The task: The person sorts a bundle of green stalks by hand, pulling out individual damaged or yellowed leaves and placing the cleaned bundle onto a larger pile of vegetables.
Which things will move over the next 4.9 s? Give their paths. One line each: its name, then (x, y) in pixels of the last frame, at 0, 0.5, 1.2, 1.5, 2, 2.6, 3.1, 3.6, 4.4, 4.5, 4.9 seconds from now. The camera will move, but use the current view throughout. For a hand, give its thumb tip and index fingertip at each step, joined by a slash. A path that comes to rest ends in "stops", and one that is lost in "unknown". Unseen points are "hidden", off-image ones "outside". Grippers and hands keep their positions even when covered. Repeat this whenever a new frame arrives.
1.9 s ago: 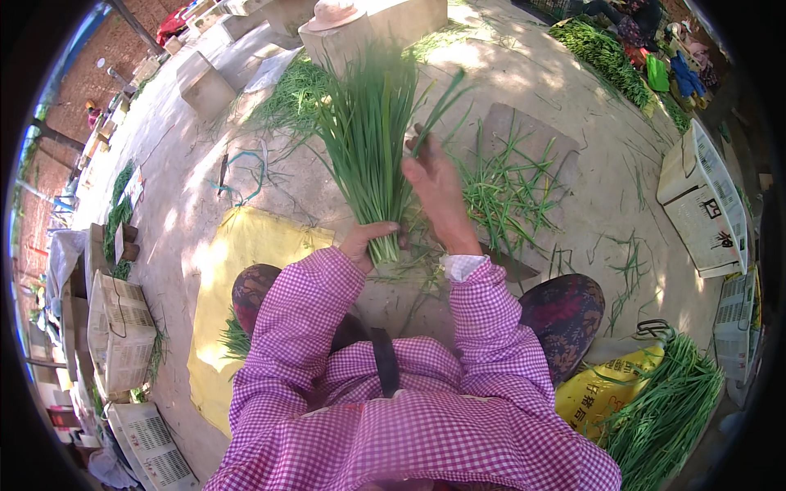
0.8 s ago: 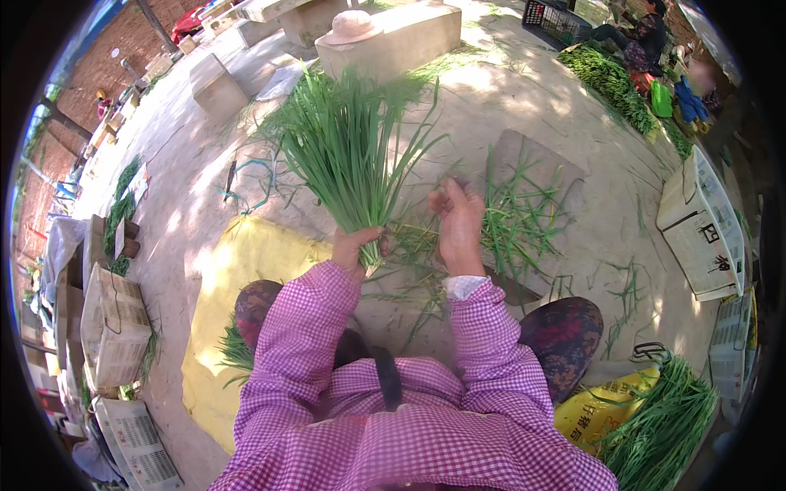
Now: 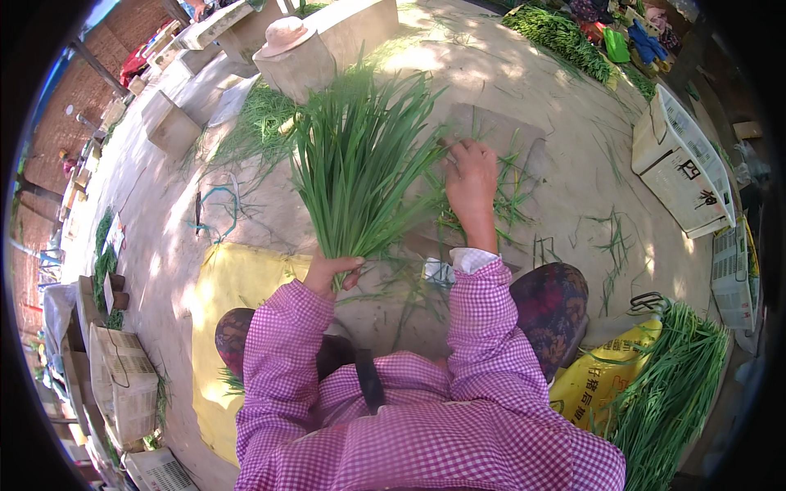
bundle of green stalks: (351, 178) (341, 179) (330, 174) (328, 175) (335, 177) (352, 183) (353, 181) (372, 185) (382, 188) stops
left hand: (359, 261)/(359, 245) (350, 260)/(350, 241) (345, 255)/(342, 237) (342, 250)/(339, 235) (343, 258)/(344, 240) (350, 269)/(353, 243) (356, 259)/(350, 236) (363, 264)/(361, 239) stops
right hand: (448, 161)/(446, 143) (432, 181)/(439, 165) (502, 151)/(511, 144) (462, 154)/(464, 142) (468, 150)/(469, 147) (448, 163)/(451, 169) (475, 147)/(479, 135) (479, 150)/(477, 149) (479, 145)/(479, 149) (494, 144)/(491, 147) (468, 147)/(464, 149)

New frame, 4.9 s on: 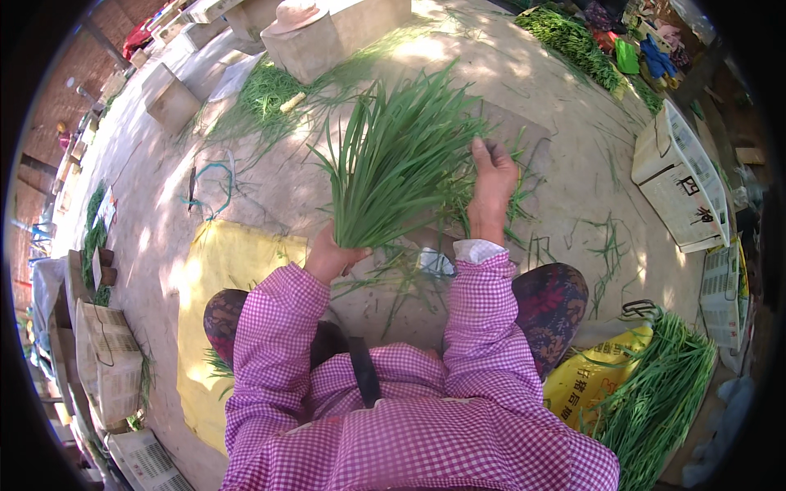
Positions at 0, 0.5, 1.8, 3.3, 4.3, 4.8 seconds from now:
bundle of green stalks: (383, 172) (375, 168) (330, 165) (279, 161) (289, 158) (323, 158)
left hand: (366, 250)/(360, 227) (364, 248)/(361, 221) (357, 229)/(346, 208) (302, 198)/(311, 200) (323, 207)/(312, 201) (338, 225)/(326, 207)
right hand: (478, 138)/(474, 141) (407, 158)/(413, 151) (381, 175)/(387, 166) (355, 201)/(356, 178) (335, 235)/(334, 224) (411, 152)/(412, 135)

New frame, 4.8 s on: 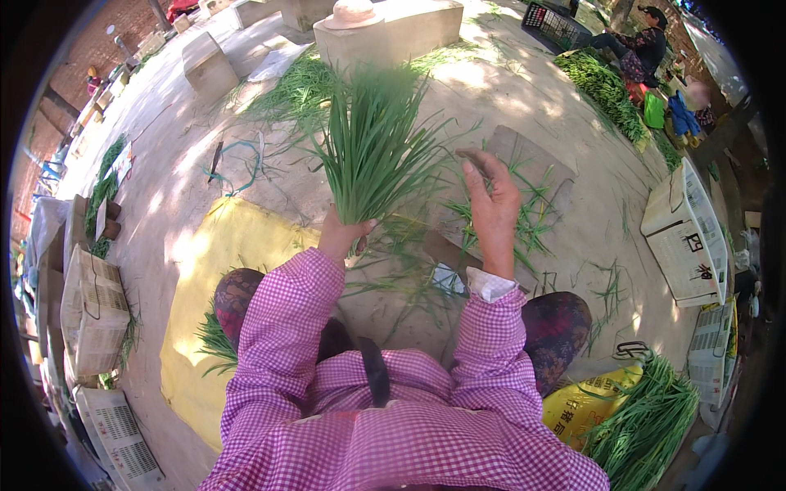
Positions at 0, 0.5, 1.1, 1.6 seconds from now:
bundle of green stalks: (371, 157) (420, 174) (396, 162) (400, 163)
left hand: (373, 224)/(365, 205) (393, 249)/(384, 224) (375, 235)/(360, 203) (375, 233)/(356, 196)
right hand: (464, 169)/(467, 153) (467, 174)/(470, 164) (469, 169)/(470, 147) (507, 161)/(507, 152)

